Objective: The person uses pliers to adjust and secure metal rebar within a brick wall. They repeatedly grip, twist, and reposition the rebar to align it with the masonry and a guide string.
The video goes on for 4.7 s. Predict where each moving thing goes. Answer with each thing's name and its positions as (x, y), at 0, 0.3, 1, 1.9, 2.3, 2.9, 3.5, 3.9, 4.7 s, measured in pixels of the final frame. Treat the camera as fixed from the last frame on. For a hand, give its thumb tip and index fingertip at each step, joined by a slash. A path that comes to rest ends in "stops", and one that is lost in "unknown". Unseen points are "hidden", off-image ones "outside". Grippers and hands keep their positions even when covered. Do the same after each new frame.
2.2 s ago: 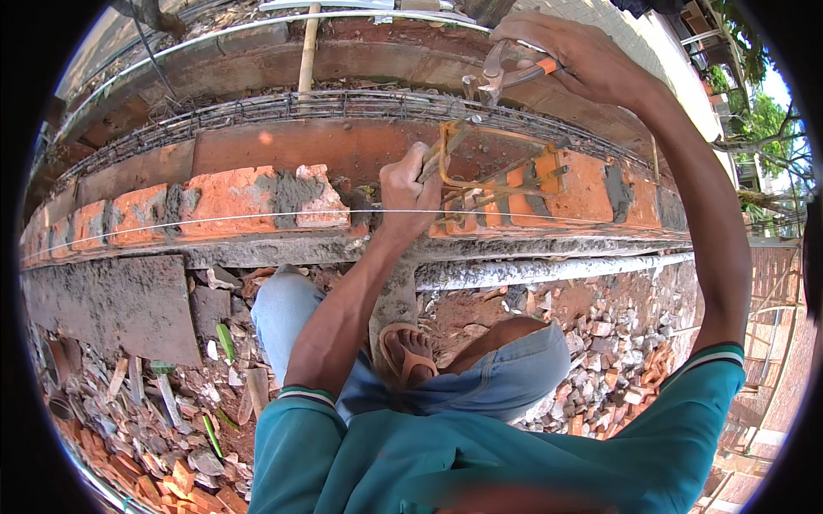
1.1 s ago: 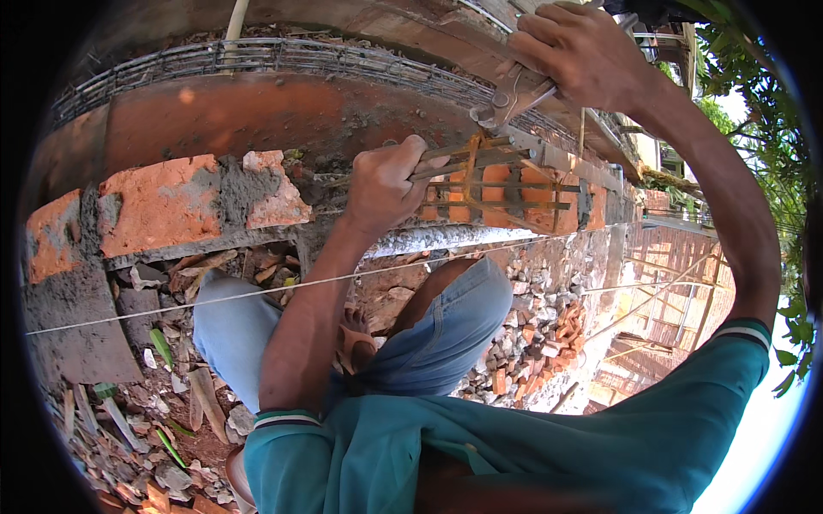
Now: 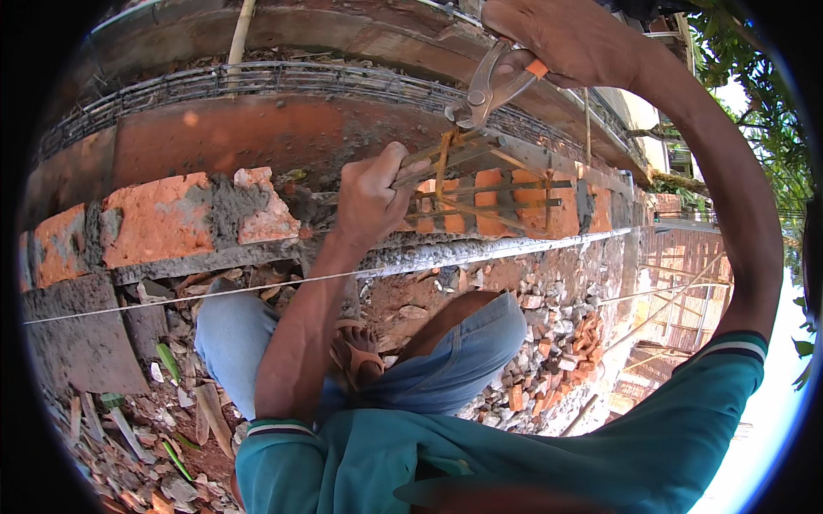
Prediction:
pliers with orange and black handles: (504, 77) (525, 119) (676, 271) (598, 300) (494, 216) (356, 129) (380, 134) (387, 145) (387, 168)
left hand: (414, 173)/(400, 170) (419, 168)/(408, 172) (392, 166)/(405, 123) (390, 208)/(421, 168) (384, 240)/(419, 179) (446, 321)/(404, 200) (477, 237)/(423, 183) (452, 220)/(441, 204) (430, 204)/(411, 193)
right hand: (498, 35)/(507, 28) (559, 87)/(560, 76) (677, 261)/(656, 259) (565, 323)/(546, 288) (613, 71)/(611, 65) (376, 84)/(330, 95) (393, 104)/(381, 95) (403, 147)/(394, 136) (415, 162)/(395, 167)

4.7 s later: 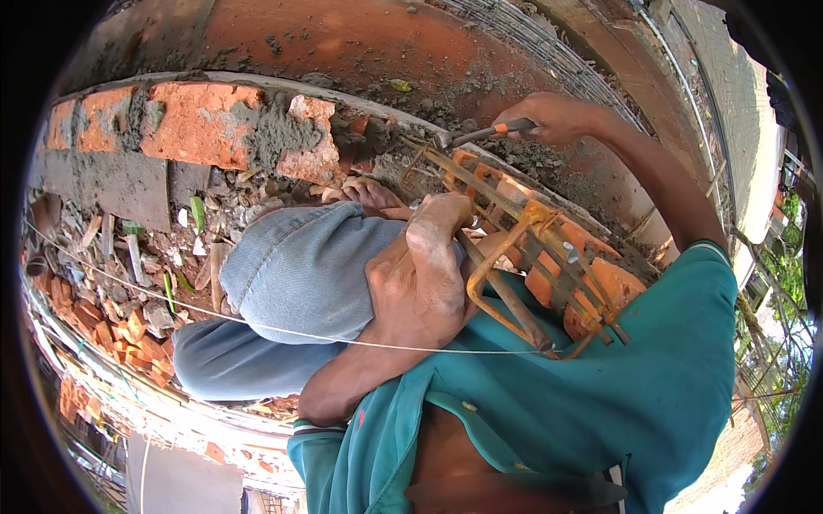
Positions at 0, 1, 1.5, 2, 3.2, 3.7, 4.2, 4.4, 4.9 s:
pliers with orange and black handles: (491, 131) (479, 119) (487, 130) (533, 157) (545, 169) (501, 134) (528, 142) (514, 137) (485, 92)
left hand: (492, 231)/(478, 209) (460, 243)/(458, 200) (464, 235)/(462, 196) (464, 222)/(462, 193) (473, 223)/(464, 186) (478, 220)/(470, 187) (470, 232)/(465, 189) (473, 230)/(462, 189) (462, 236)/(466, 197)
right hand: (523, 142)/(500, 134) (498, 109)/(481, 91) (517, 123)/(494, 104) (581, 149)/(541, 126) (578, 146)/(576, 139) (535, 92)/(538, 77) (550, 111)/(553, 101) (548, 104)/(548, 93) (543, 109)/(539, 99)

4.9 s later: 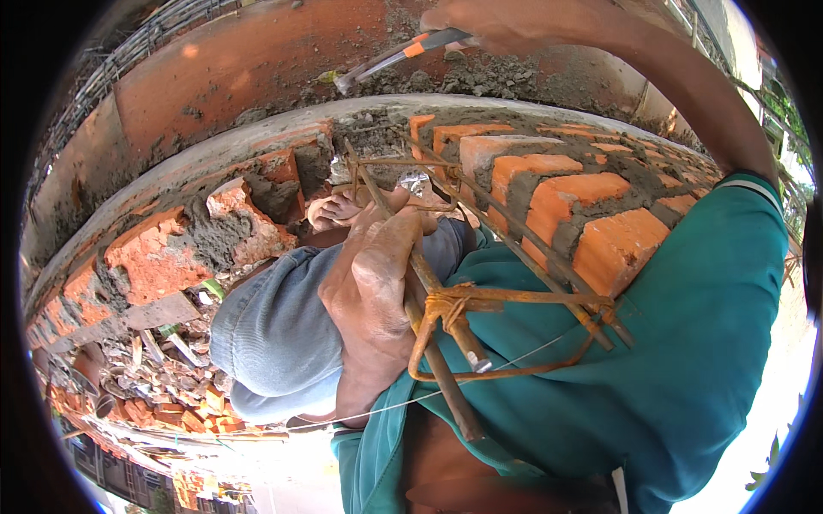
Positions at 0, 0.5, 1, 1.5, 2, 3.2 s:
pliers with orange and black handles: (401, 53) (381, 56) (378, 94) (377, 96) (375, 95) (391, 100)
left hand: (430, 241)/(408, 211) (456, 244)/(435, 204) (444, 235)/(421, 193) (440, 230)/(422, 195) (446, 231)/(429, 200) (440, 225)/(431, 210)
right hand: (474, 39)/(464, 30) (428, 74)/(416, 66) (423, 101)/(412, 91) (427, 85)/(401, 83) (417, 53)/(371, 73) (402, 73)/(395, 60)

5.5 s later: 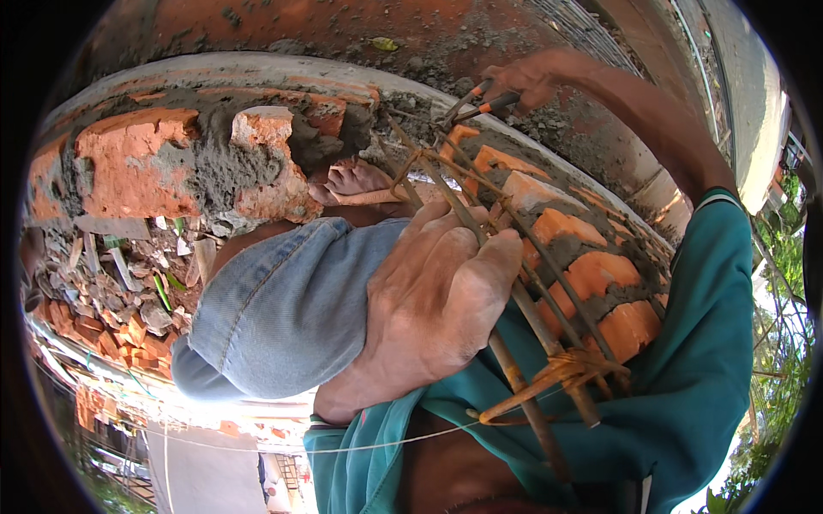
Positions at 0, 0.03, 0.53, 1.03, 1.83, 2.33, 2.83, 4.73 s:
pliers with orange and black handles: (476, 103) (475, 103) (476, 98) (447, 82) (472, 94) (474, 102) (468, 82) hidden
left hand: (500, 260)/(509, 236) (500, 260)/(509, 236) (499, 255)/(505, 234) (483, 261)/(495, 232) (485, 261)/(504, 234) (497, 264)/(504, 235) (489, 259)/(497, 232) (280, 403)/(289, 358)
right hand: (526, 110)/(491, 105) (522, 108)/(489, 102) (499, 90)/(489, 77) (461, 63)/(446, 53) (506, 88)/(473, 77) (514, 94)/(479, 86) (503, 79)/(477, 70) unknown

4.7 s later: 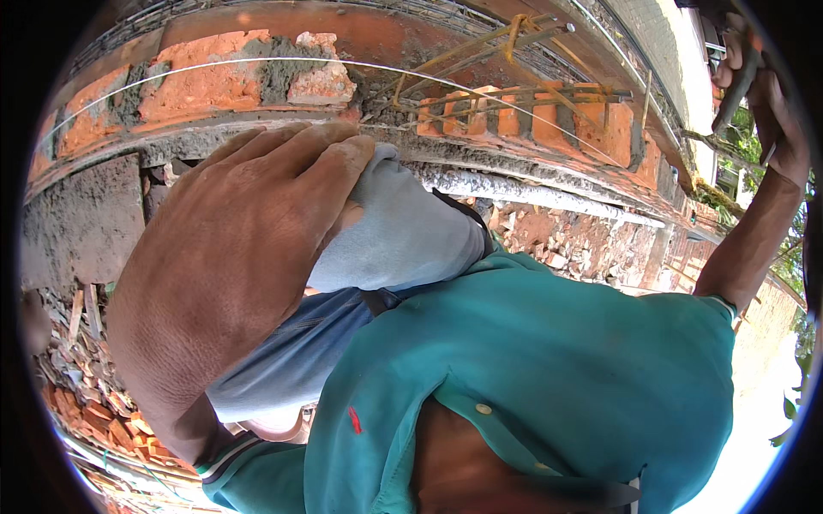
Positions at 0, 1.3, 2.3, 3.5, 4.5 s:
left hand: (335, 212)/(352, 133) (253, 282)/(241, 269) (331, 149)/(318, 129) (330, 176)/(326, 169) (348, 153)/(353, 166)

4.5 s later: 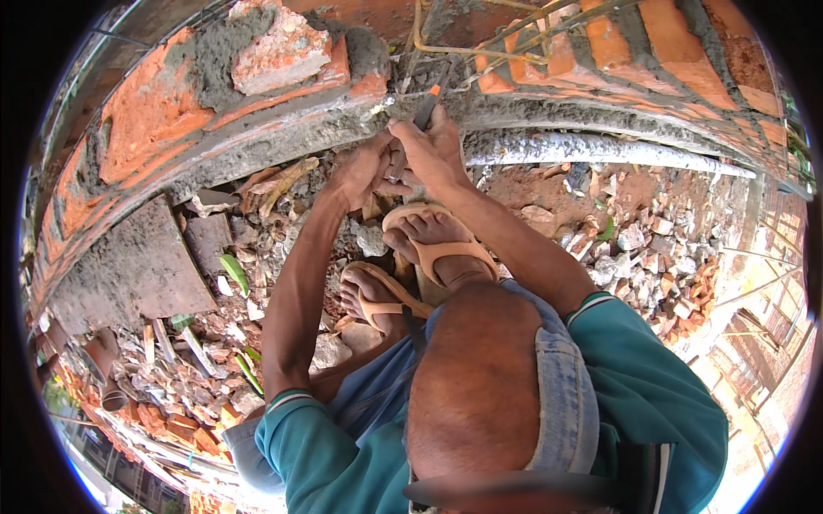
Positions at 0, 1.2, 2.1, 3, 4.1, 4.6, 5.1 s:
pliers with orange and black handles: (428, 103) (425, 91) (429, 90) (438, 95) (453, 98) (477, 146) (487, 151)
left hand: (397, 134)/(410, 148) (413, 135)/(399, 122) (418, 120)/(401, 132) (436, 129)/(424, 139) (455, 152)/(439, 145) (437, 149)/(431, 152) (419, 96)/(427, 87)
right hand: (391, 121)/(416, 116) (417, 106)/(409, 106) (423, 105)/(408, 114) (431, 115)/(419, 119) (424, 90)/(427, 120) (464, 160)/(461, 156) (474, 175)/(465, 169)

